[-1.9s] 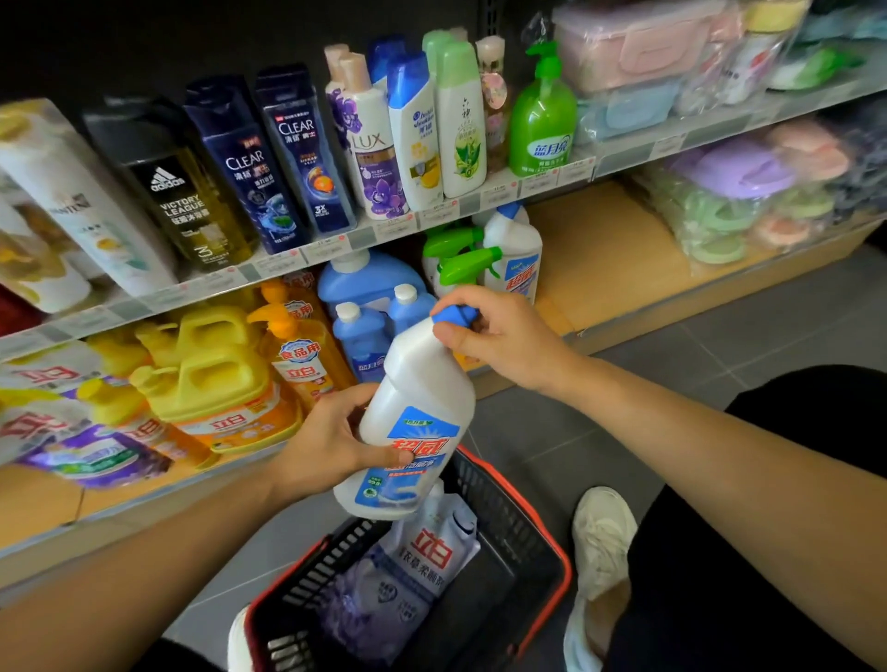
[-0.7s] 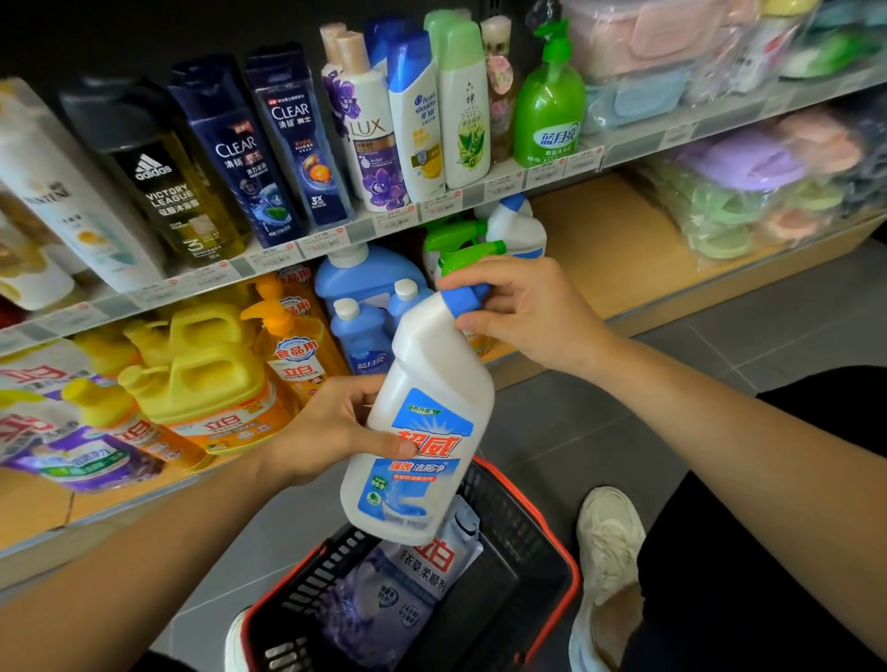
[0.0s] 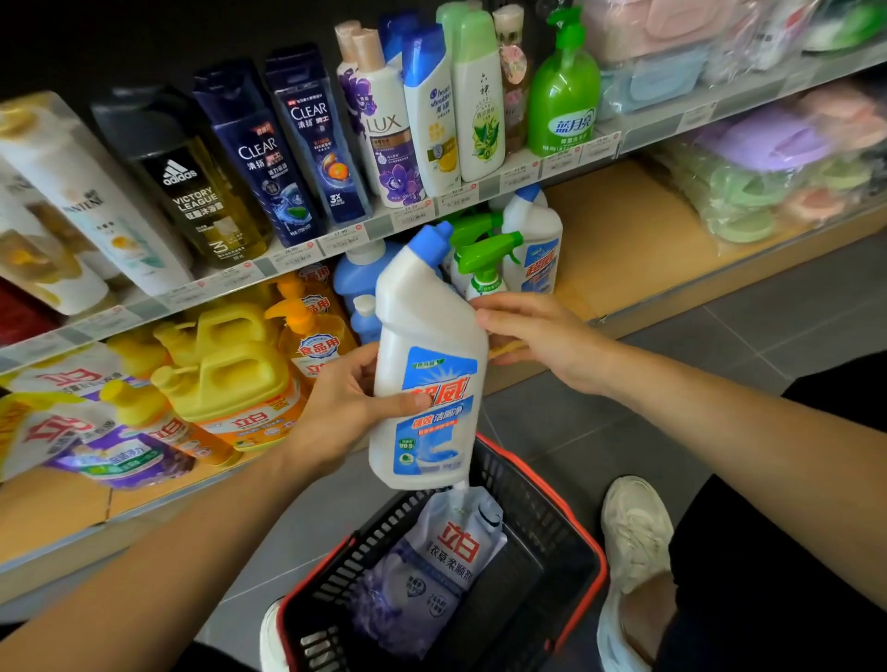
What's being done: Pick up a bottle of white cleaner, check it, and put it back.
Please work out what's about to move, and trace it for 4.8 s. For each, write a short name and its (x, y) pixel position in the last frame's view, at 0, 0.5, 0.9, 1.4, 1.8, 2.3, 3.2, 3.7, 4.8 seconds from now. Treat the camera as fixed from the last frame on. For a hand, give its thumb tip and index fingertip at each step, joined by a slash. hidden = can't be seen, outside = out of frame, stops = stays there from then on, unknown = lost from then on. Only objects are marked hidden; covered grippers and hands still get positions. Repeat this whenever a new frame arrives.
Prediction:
white cleaner bottle with blue cap: (427, 367) (403, 329) (408, 350) (434, 401) (413, 391) (412, 374) (406, 367) (406, 367) (404, 349)
left hand: (429, 398)/(424, 356) (402, 351)/(404, 326) (396, 370)/(383, 386) (425, 444)/(425, 370) (425, 429)/(403, 367) (413, 413)/(390, 349) (409, 404)/(385, 345) (416, 400)/(396, 345) (393, 352)/(395, 327)
right hand: (474, 320)/(462, 309) (446, 436)/(443, 367) (469, 391)/(468, 341) (444, 420)/(431, 368) (443, 377)/(426, 313) (464, 359)/(465, 325) (462, 360)/(448, 320) (441, 356)/(419, 301) (463, 448)/(449, 399)

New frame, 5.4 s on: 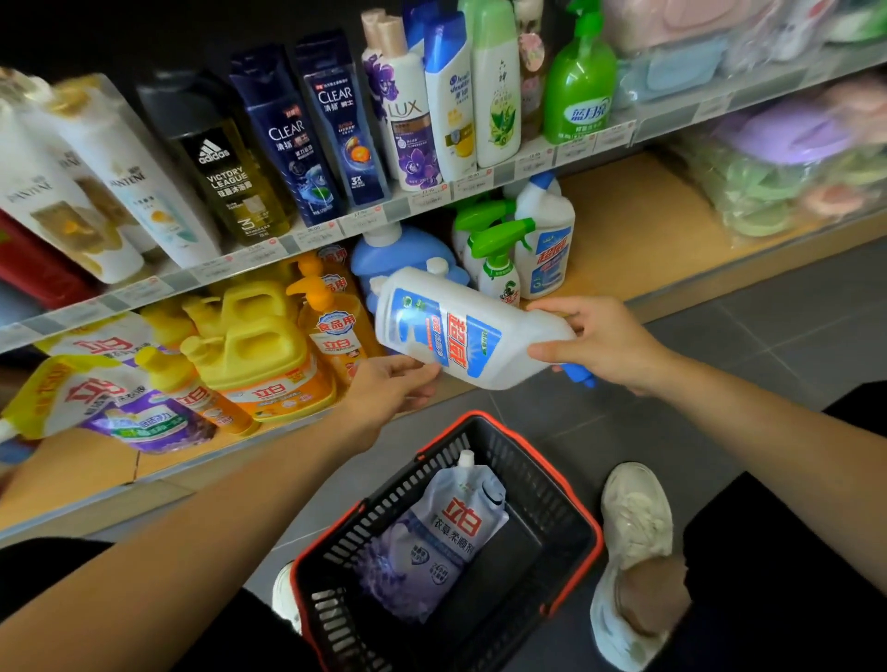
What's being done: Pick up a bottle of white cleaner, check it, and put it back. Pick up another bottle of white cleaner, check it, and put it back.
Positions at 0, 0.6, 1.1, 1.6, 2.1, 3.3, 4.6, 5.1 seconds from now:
white cleaner bottle with blue cap: (474, 333) (545, 374) (546, 397) (544, 407) stops
white cleaner bottle with blue cap: (545, 238) (545, 238) (545, 238) (545, 238) (550, 238) (507, 316) (464, 363) (457, 403)
left hand: (437, 368)/(434, 367) (485, 296)/(484, 258) (497, 274)/(499, 234) (498, 257)/(497, 240) (498, 253)/(493, 242) (513, 340)/(503, 301) (449, 413)/(437, 350) (469, 429)/(461, 382)
right hand: (531, 353)/(526, 311) (554, 349)/(553, 329) (546, 378)/(540, 353) (555, 258)/(562, 241) (555, 245)/(568, 208) (538, 301)/(540, 257) (505, 305)/(512, 339) (512, 333)/(499, 305)

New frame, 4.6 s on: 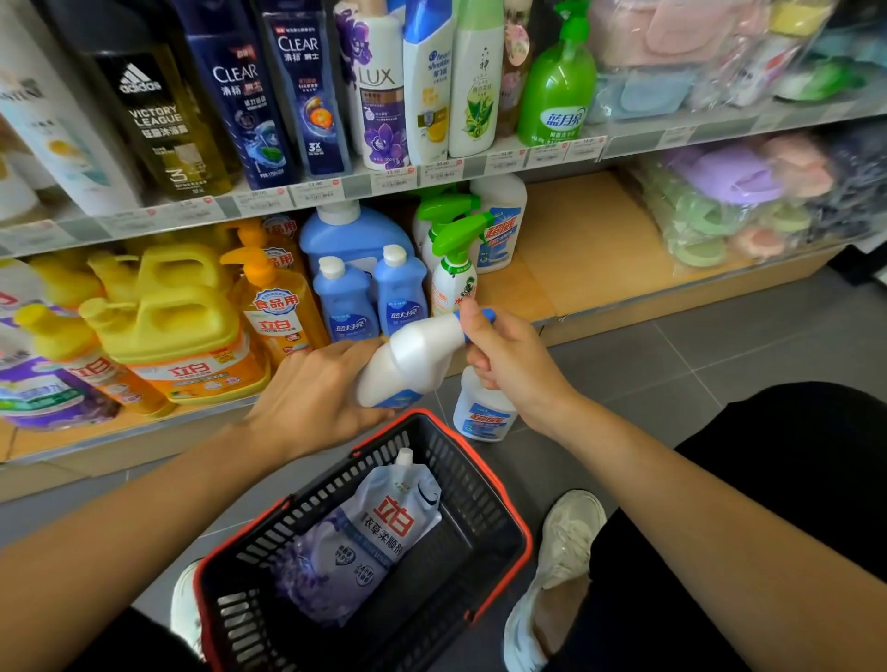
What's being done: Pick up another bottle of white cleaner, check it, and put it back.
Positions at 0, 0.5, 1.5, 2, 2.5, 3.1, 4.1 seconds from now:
white cleaner bottle with blue cap: (413, 360) (401, 402) (412, 386) (390, 311) (416, 334) (419, 373) (405, 354)
left hand: (392, 411)/(386, 343) (411, 431)/(407, 380) (414, 414)/(415, 369) (395, 332)/(392, 303) (388, 332)/(353, 316) (406, 424)/(413, 346) (393, 398)/(383, 329)
right hand: (463, 304)/(466, 340) (467, 334)/(456, 303) (473, 332)/(466, 301) (432, 419)/(431, 356) (453, 370)/(464, 320) (430, 386)/(431, 313) (480, 317)/(477, 304)

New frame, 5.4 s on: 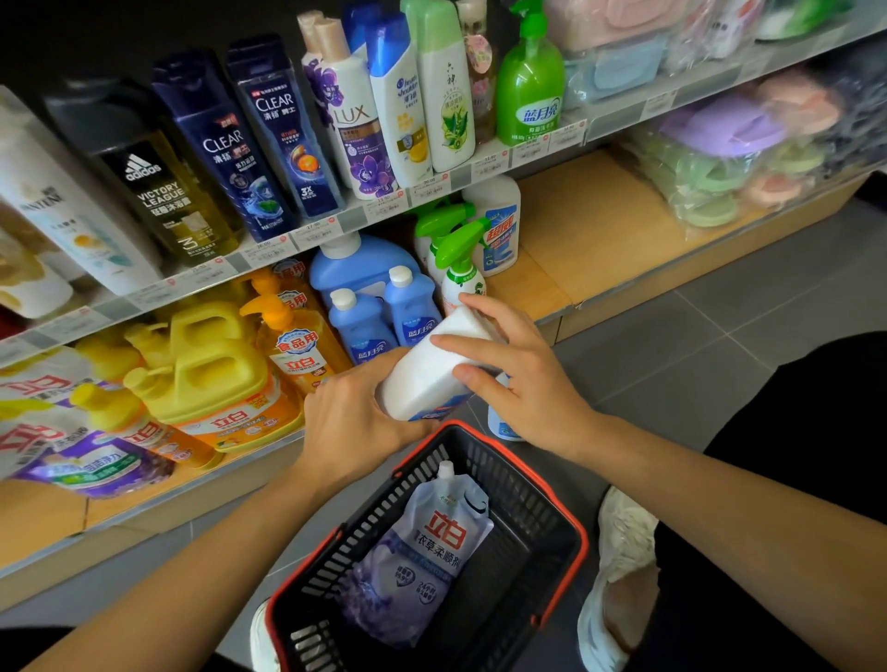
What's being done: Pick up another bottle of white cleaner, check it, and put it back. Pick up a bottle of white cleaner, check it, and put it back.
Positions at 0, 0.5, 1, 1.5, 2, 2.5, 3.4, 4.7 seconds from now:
white cleaner bottle with blue cap: (435, 371) (434, 392) (429, 362) (423, 338) (490, 302) (569, 292) (554, 360) (557, 371)
white cleaner bottle with blue cap: (493, 224) (493, 224) (493, 224) (493, 224) (493, 224) (493, 224) (493, 224) (517, 234)
left hand: (436, 419)/(415, 345) (438, 407)/(417, 325) (412, 362)/(396, 312) (401, 349)/(401, 326) (461, 330)/(469, 348) (480, 287)/(467, 239) stops
right hand: (460, 366)/(438, 336) (475, 337)/(474, 300) (452, 411)/(441, 382) (474, 427)/(469, 371) (555, 300)/(550, 256) (581, 256)/(572, 239) (541, 324)/(545, 317) (512, 251)/(529, 224)

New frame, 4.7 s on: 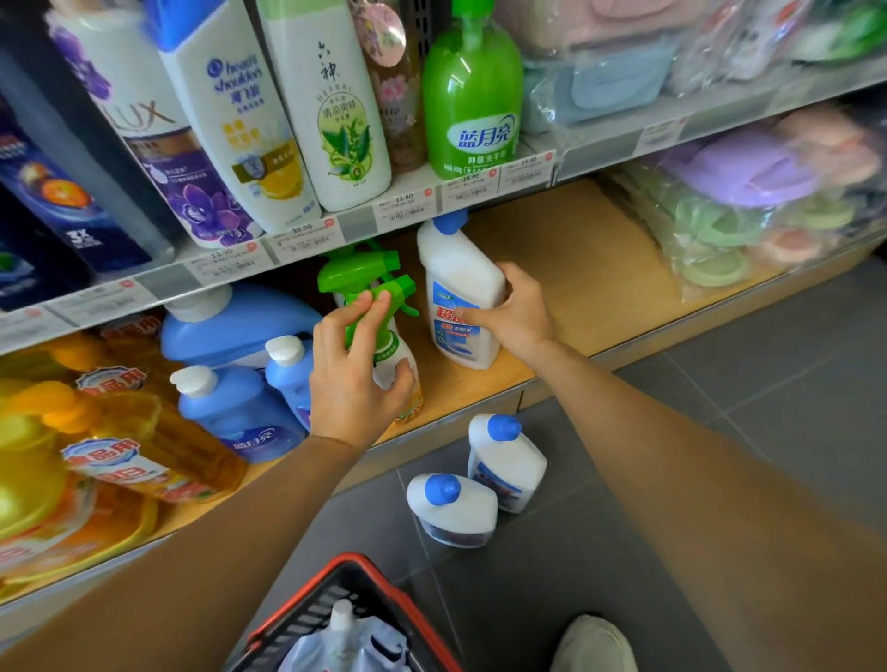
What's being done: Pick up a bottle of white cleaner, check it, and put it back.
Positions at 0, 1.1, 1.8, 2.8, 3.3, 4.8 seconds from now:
white cleaner bottle with blue cap: (462, 294) (219, 613) (209, 647) outside outside outside
left hand: (400, 363)/(380, 297) (259, 662)/(286, 544) outside/(203, 572) outside/(246, 617) outside/(228, 586) outside/(193, 531)
right hand: (456, 313)/(483, 277) (299, 561)/(319, 471) (306, 468)/(349, 522) (280, 608)/(279, 540) (287, 478)/(274, 434) (224, 663)/(200, 546)

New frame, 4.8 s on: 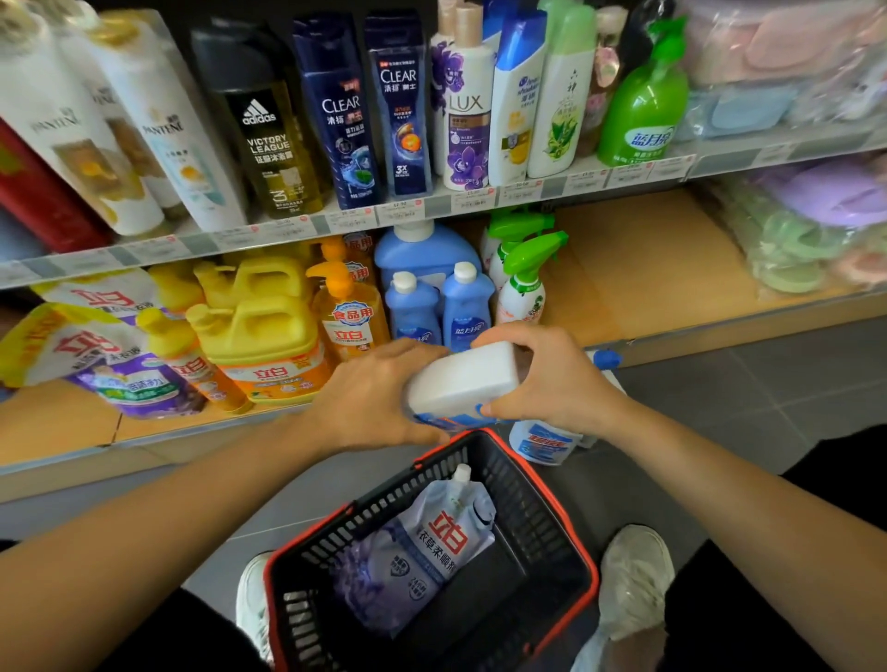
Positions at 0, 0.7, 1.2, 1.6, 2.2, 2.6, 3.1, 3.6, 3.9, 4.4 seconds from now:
white cleaner bottle with blue cap: (543, 435) (543, 435) (543, 435) (543, 435) (543, 435) (543, 435) (543, 435) (543, 435) (543, 435) (555, 421)
white cleaner bottle with blue cap: (462, 388) (434, 397) (457, 388) (447, 379) (440, 370) (433, 337) (465, 324) (567, 320) (622, 297) (624, 289)
left hand: (449, 436)/(447, 350) (439, 434)/(433, 372) (448, 434)/(444, 366) (446, 420)/(437, 363) (445, 394)/(431, 349) (434, 339)/(435, 307) (443, 340)/(440, 306) (502, 367)/(503, 361) (554, 387)/(552, 353) (556, 419)/(557, 387)
right hand: (481, 409)/(474, 346) (478, 389)/(476, 345) (492, 353)/(505, 345) (518, 358)/(496, 327) (521, 358)/(521, 326) (466, 439)/(457, 397) (519, 400)/(508, 368) (630, 328)/(629, 309) (667, 276)/(671, 261) (636, 268)/(649, 242)

